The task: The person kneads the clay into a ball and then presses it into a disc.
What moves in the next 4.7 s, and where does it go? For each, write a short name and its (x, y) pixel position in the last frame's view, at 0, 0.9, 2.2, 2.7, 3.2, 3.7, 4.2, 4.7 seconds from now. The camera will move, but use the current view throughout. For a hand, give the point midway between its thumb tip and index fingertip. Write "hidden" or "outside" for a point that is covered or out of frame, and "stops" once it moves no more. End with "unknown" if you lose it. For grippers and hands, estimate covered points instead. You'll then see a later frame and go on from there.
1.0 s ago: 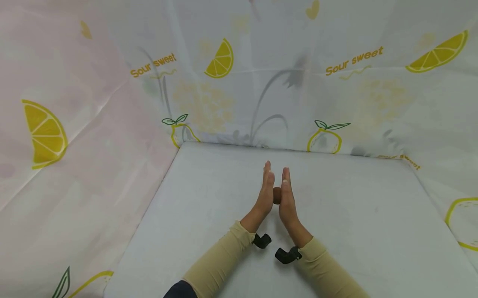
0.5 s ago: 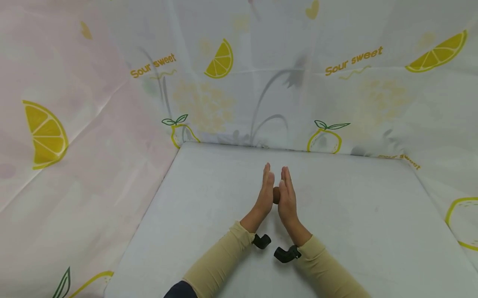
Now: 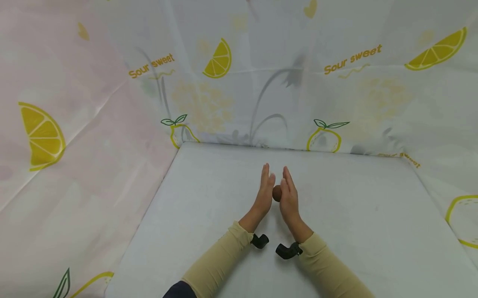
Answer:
left hand: (267, 168) (275, 179) (264, 184) (263, 184) (261, 183) (258, 181) (253, 180) unknown
right hand: (281, 174) (286, 173) (290, 183) (285, 184) (282, 182) stops

